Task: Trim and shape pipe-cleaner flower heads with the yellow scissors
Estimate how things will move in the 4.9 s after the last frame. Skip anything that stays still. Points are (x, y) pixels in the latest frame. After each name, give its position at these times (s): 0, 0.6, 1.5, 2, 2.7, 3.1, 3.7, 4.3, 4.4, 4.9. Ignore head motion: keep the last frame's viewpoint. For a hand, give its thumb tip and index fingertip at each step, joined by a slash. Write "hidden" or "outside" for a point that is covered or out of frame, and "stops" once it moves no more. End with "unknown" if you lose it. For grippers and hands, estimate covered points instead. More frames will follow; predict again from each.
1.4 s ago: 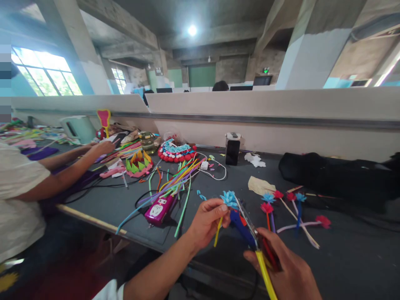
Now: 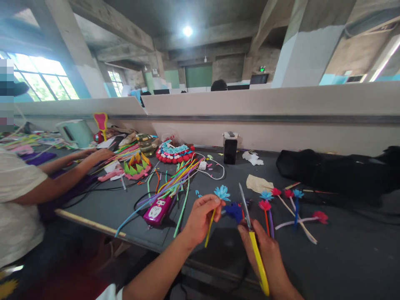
yellow-handled scissors: (251, 231) (246, 239) (245, 240) (245, 241) (243, 242) stops
left hand: (220, 200)/(223, 206) (214, 199)/(212, 208) (217, 202)/(211, 211) (216, 202)/(211, 212) (215, 201)/(211, 212) (217, 203)/(211, 213) (218, 202)/(212, 212) (217, 203)/(211, 213) (218, 203)/(211, 213) (219, 205)/(216, 214)
right hand: (240, 227)/(240, 227) (237, 239)/(239, 228) (237, 241)/(240, 229) (237, 239)/(239, 229) (234, 241)/(238, 230) (235, 241)/(239, 229) (235, 240)/(239, 229) (236, 240)/(239, 229) (235, 240)/(239, 229) (233, 241)/(235, 235)

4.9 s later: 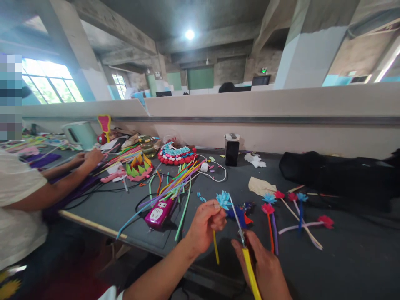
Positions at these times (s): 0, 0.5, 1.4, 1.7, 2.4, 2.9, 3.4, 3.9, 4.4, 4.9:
light blue pipe-cleaner flower with yellow stem: (223, 203) (222, 196) (217, 195) (219, 196) (222, 199) stops
yellow-handled scissors: (244, 247) (241, 235) (247, 244) stops
left hand: (221, 208)/(218, 218) (219, 201)/(224, 210) (214, 196)/(224, 203) (220, 199)/(227, 204) (222, 204)/(228, 211) (222, 203)/(229, 211) (222, 204)/(230, 212) (220, 201)/(227, 208) (221, 204)/(228, 210) (222, 204)/(229, 212)
right hand: (235, 245)/(238, 239) (233, 235)/(233, 233) (237, 241)/(242, 231) (237, 242)/(241, 233) stops

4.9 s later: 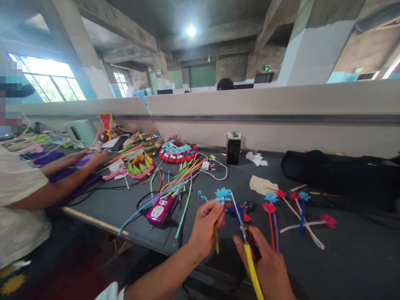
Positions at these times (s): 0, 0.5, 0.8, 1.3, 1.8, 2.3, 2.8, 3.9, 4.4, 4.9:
left hand: (222, 203)/(229, 210) (224, 203)/(231, 211) (226, 205)/(232, 214) (223, 204)/(231, 212) (224, 205)/(231, 215) (227, 207)/(234, 216) (230, 205)/(237, 212) (221, 202)/(226, 212) stops

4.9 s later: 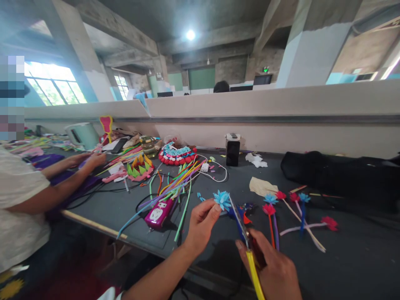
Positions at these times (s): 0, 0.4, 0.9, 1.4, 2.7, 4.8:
yellow-handled scissors: (248, 250) (248, 247) (248, 248) (248, 249) (248, 249) (258, 263)
right hand: (241, 245)/(245, 235) (241, 244)/(244, 236) (239, 246)/(243, 238) (239, 246)/(243, 239) (239, 246)/(242, 243) (244, 266)/(244, 260)

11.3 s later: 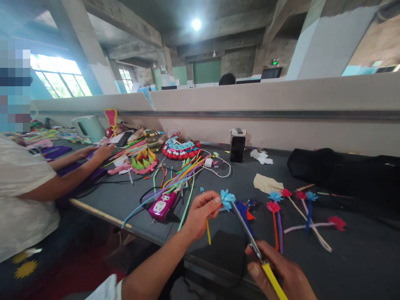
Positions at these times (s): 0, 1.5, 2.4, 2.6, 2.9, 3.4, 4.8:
right hand: (250, 263)/(247, 258) (251, 262)/(247, 255) (246, 257)/(251, 242) (247, 258)/(252, 242) (250, 259)/(246, 258) unknown

